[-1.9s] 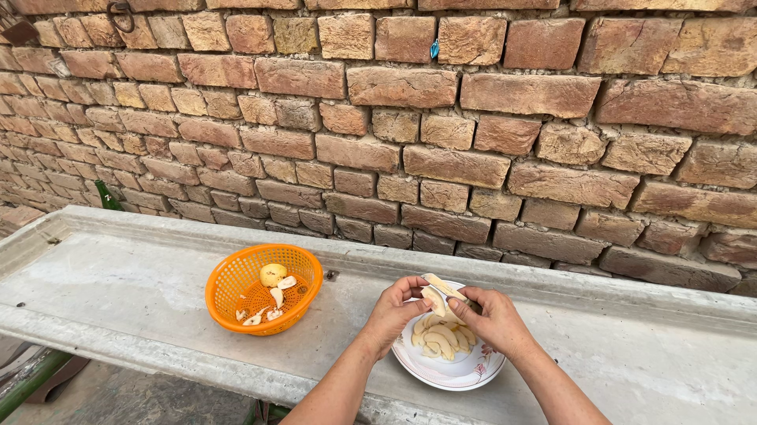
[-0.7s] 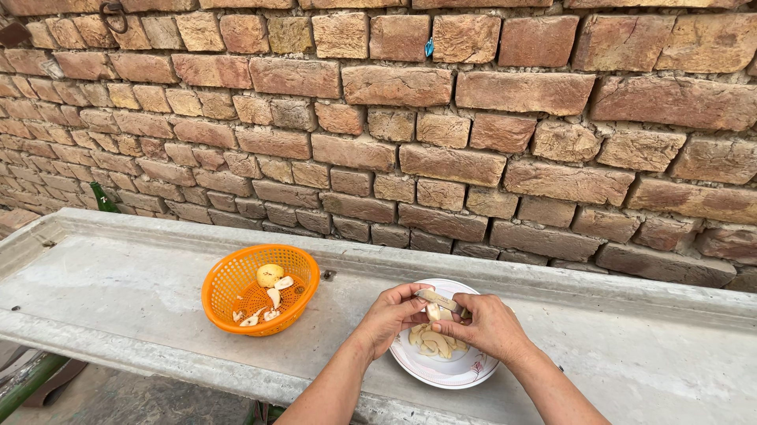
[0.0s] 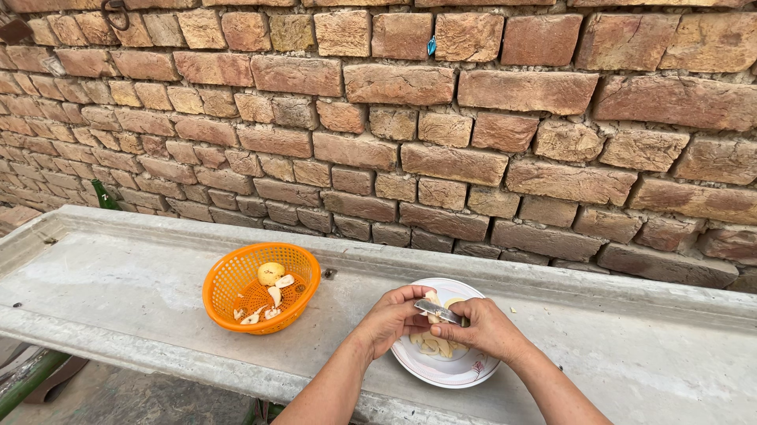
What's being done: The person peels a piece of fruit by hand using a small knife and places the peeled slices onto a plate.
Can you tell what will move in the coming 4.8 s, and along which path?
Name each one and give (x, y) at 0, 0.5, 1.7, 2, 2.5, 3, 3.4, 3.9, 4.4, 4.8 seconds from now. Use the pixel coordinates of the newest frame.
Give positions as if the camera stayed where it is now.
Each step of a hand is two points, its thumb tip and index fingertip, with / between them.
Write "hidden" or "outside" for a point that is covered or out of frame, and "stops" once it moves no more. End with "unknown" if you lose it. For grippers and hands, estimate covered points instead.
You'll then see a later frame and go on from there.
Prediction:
small knife: (442, 313) (476, 270) (294, 257) (292, 252) (439, 265) (435, 279) (438, 280) (437, 280) (431, 281) (431, 283)
peeled fruit wedge: (433, 306) (429, 301) (426, 285) (421, 283) (410, 283) (418, 290) (428, 294) (429, 300) stops
left hand: (423, 304)/(433, 295) (424, 296)/(429, 290) (420, 282)/(420, 275) (416, 279)/(416, 271) (404, 280)/(408, 270) (411, 285)/(416, 272) (419, 288)/(424, 277) (421, 294)/(427, 285) stops
right hand: (431, 333)/(452, 339) (489, 263)/(483, 290) (280, 262)/(319, 267) (276, 267)/(315, 261) (424, 289)/(443, 284) (420, 313)/(444, 291) (425, 320)/(452, 298) (420, 334)/(448, 299) (419, 332)/(447, 301) (417, 327)/(448, 302)

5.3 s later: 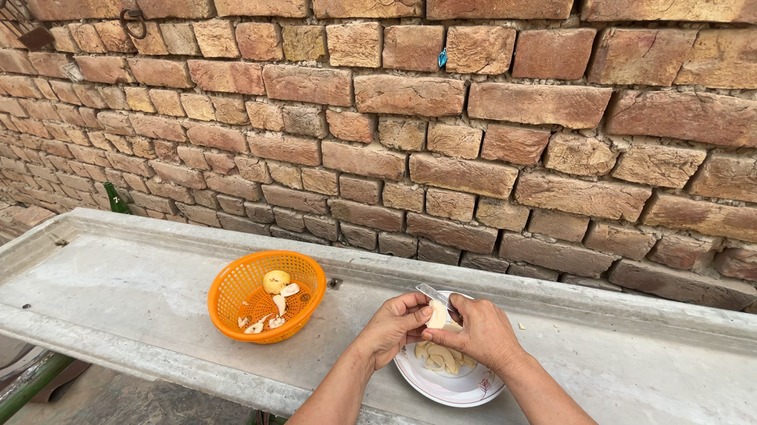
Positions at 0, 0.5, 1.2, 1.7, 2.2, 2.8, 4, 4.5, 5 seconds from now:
right hand: (423, 339)/(456, 320) (422, 334)/(457, 322) (423, 331)/(455, 324) (421, 332)/(454, 326) (422, 334)/(454, 323) (422, 333)/(455, 324) (423, 329)/(454, 323) (424, 327)/(452, 323) (423, 323)/(450, 324)

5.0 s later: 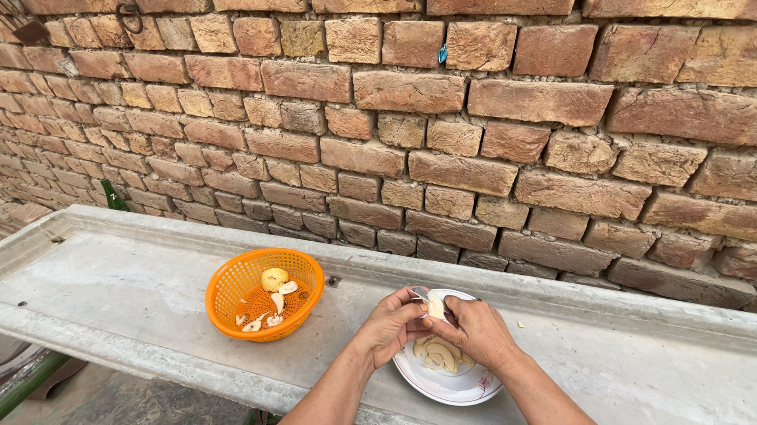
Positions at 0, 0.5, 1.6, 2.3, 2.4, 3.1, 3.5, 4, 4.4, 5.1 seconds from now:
right hand: (422, 321)/(448, 323) (425, 317)/(447, 322) (430, 312)/(445, 328) (430, 312)/(444, 328) (430, 312)/(444, 328) (431, 312)/(443, 325) (432, 311)/(444, 326) (431, 310)/(444, 326) (445, 294)/(452, 328) (442, 296)/(443, 302)

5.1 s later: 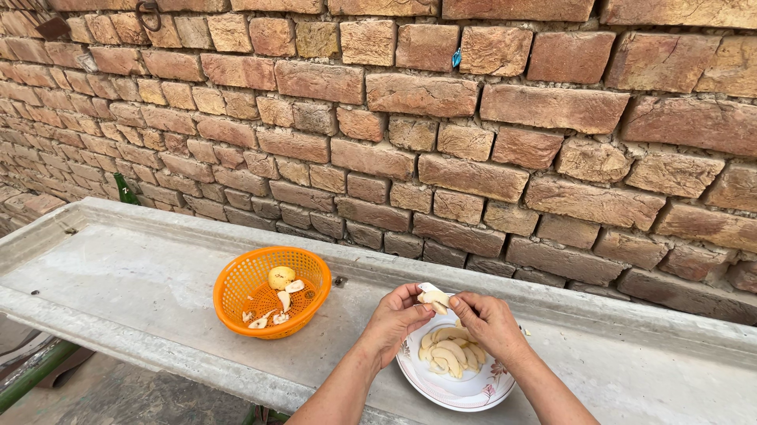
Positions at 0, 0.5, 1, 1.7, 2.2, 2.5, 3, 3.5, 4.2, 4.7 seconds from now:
small knife: (436, 293) (437, 293) (452, 283) (455, 316) (455, 287) (454, 281) (447, 293) (444, 294) (451, 278) (454, 282)
thin fruit slice: hidden hidden (452, 289) (462, 329) (466, 322) (466, 322) hidden hidden hidden hidden
left hand: (430, 306)/(428, 291) (427, 304)/(427, 290) (420, 298)/(419, 281) (420, 297)/(421, 280) (419, 296)/(419, 281) (419, 295)/(422, 278) (426, 298)/(428, 281) (427, 295)/(425, 280) (430, 299)/(440, 291) (438, 306)/(439, 284)
right hand: (450, 300)/(450, 306) (449, 303)/(451, 312) (464, 296)/(471, 303) (455, 332)/(470, 329) (463, 302)/(466, 299) (461, 294)/(463, 292) (440, 312)/(453, 309) (435, 319)/(449, 309) (458, 288)/(459, 306) (455, 293)/(458, 308)

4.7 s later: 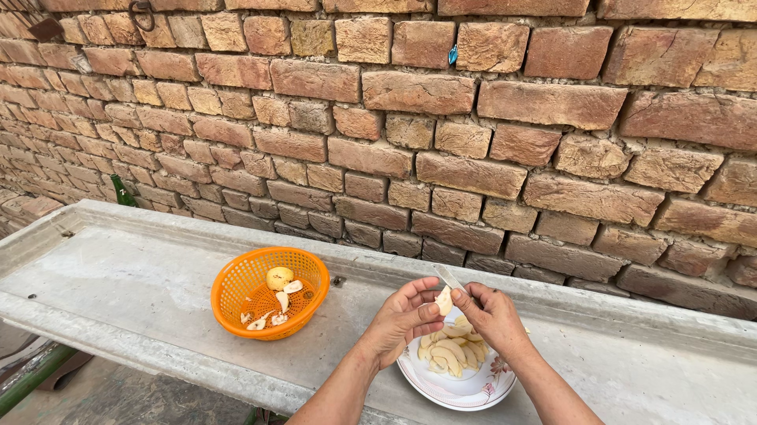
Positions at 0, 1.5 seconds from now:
right hand: (453, 292)/(456, 306) (438, 335)/(462, 315)

